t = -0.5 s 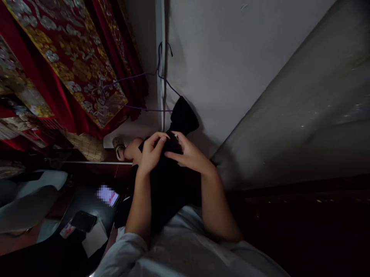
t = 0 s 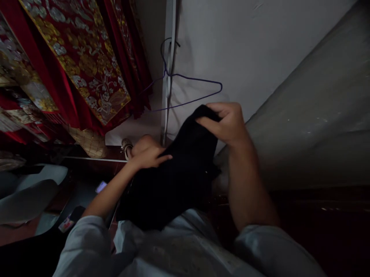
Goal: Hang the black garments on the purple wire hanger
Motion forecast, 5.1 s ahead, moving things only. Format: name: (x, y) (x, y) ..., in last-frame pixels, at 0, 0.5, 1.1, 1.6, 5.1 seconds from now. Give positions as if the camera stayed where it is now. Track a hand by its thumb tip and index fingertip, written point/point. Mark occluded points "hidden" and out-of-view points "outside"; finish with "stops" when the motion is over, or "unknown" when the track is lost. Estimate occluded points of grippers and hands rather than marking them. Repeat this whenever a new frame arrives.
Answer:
black garment: (179, 165) (170, 144) (169, 139) (173, 140) (154, 128)
purple wire hanger: (176, 89) (176, 89) (176, 89) (176, 89) (120, 82)
left hand: (172, 155)/(165, 159) (127, 138)/(129, 139) (131, 126)/(132, 129) (135, 118)/(134, 121) (134, 82)/(130, 81)
right hand: (194, 120)/(204, 123) (175, 104)/(178, 105) (178, 105)/(181, 109) (190, 102)/(197, 105) (226, 47)/(184, 105)

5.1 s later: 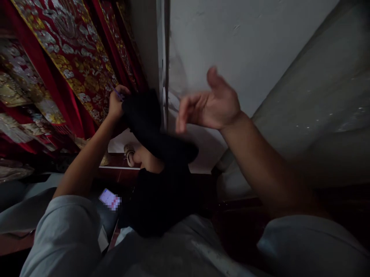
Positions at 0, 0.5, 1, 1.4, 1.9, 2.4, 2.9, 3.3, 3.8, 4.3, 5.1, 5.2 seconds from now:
black garment: (153, 135) (150, 170) (154, 138) (155, 124) (168, 133) (167, 142) stops
purple wire hanger: (120, 96) (155, 122) (164, 101) (169, 90) (168, 98) stops
left hand: (133, 95)/(130, 94) (178, 123)/(180, 124) (92, 64)/(99, 74) (163, 149)/(166, 133) (175, 166)/(174, 167) (174, 168)/(165, 154) (171, 167)/(171, 164) (170, 166)/(172, 167) (173, 170)/(172, 174) (179, 172)/(178, 175) (170, 87)/(167, 95) (157, 80)/(157, 88)

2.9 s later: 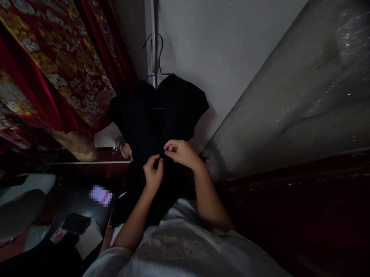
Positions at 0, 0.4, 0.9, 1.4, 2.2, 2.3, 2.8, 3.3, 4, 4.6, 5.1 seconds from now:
black garment: (157, 132) (160, 132) (158, 130) (157, 132) (160, 132) (159, 132) (153, 138) (157, 154) (163, 167) (159, 158) (162, 157)
left hand: (162, 159)/(162, 156) (162, 157)/(163, 159) (165, 161)/(164, 165) (171, 163)/(169, 165) (160, 71)/(157, 81) (146, 63)/(145, 73) (104, 115)/(118, 121) (133, 122)/(138, 130) (166, 140)/(166, 157) (132, 141)/(134, 150) (134, 139)/(124, 143)
right hand: (164, 153)/(164, 153) (163, 154)/(165, 155) (165, 136)/(166, 139) (166, 87)/(164, 86) (162, 94)/(159, 94) (159, 105)/(156, 105) (157, 137)/(158, 139) (175, 144)/(175, 145) (172, 146)/(176, 148) (166, 95)/(165, 98) unknown

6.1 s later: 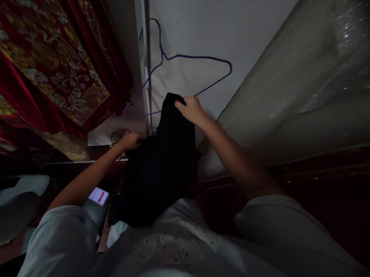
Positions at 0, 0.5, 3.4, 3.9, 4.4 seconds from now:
black garment: (162, 158) (157, 150) (171, 125) (180, 119) (143, 118)
purple wire hanger: (172, 81) (172, 81) (157, 72) (163, 57) (104, 23)
left hand: (141, 144)/(143, 142) (113, 101)/(116, 102) (131, 78)/(129, 88) (145, 57)/(140, 55) (119, 53)/(136, 59)
right hand: (174, 102)/(185, 108) (170, 103)/(179, 110) (227, 83)/(223, 85) (248, 54)/(241, 70) (157, 160)/(152, 141)

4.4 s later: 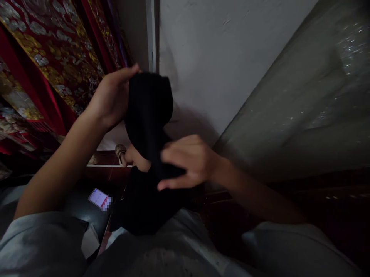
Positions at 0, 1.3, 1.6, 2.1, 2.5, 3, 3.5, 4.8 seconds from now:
black garment: (150, 127) (156, 136) (153, 124) (156, 120) (158, 128) (160, 128) (162, 135) (156, 137)
purple wire hanger: (124, 54) (133, 90) (145, 70) (147, 73) (150, 84) (150, 88) (155, 96) (144, 98)
right hand: (161, 165)/(158, 148) (213, 55)/(196, 79) (220, 60)/(200, 73) (214, 66)/(198, 75) (216, 85)/(199, 90) (229, 85)/(206, 89) (203, 116)/(208, 110) (155, 159)/(156, 164)

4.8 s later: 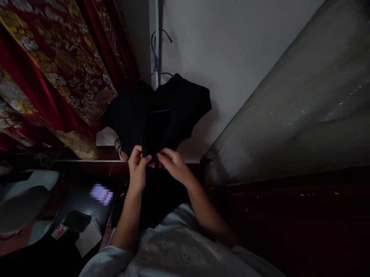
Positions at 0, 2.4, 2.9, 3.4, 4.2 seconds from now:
black garment: (157, 131) (164, 146) (162, 162) (165, 167) (163, 143)
left hand: (152, 154)/(145, 155) (132, 133)/(133, 140) (169, 133)/(172, 129) (164, 152)/(162, 152) (128, 132)/(124, 135)
right hand: (156, 154)/(158, 159) (162, 133)/(162, 140) (159, 143)/(156, 139) (182, 123)/(187, 124) (184, 105)/(192, 108)

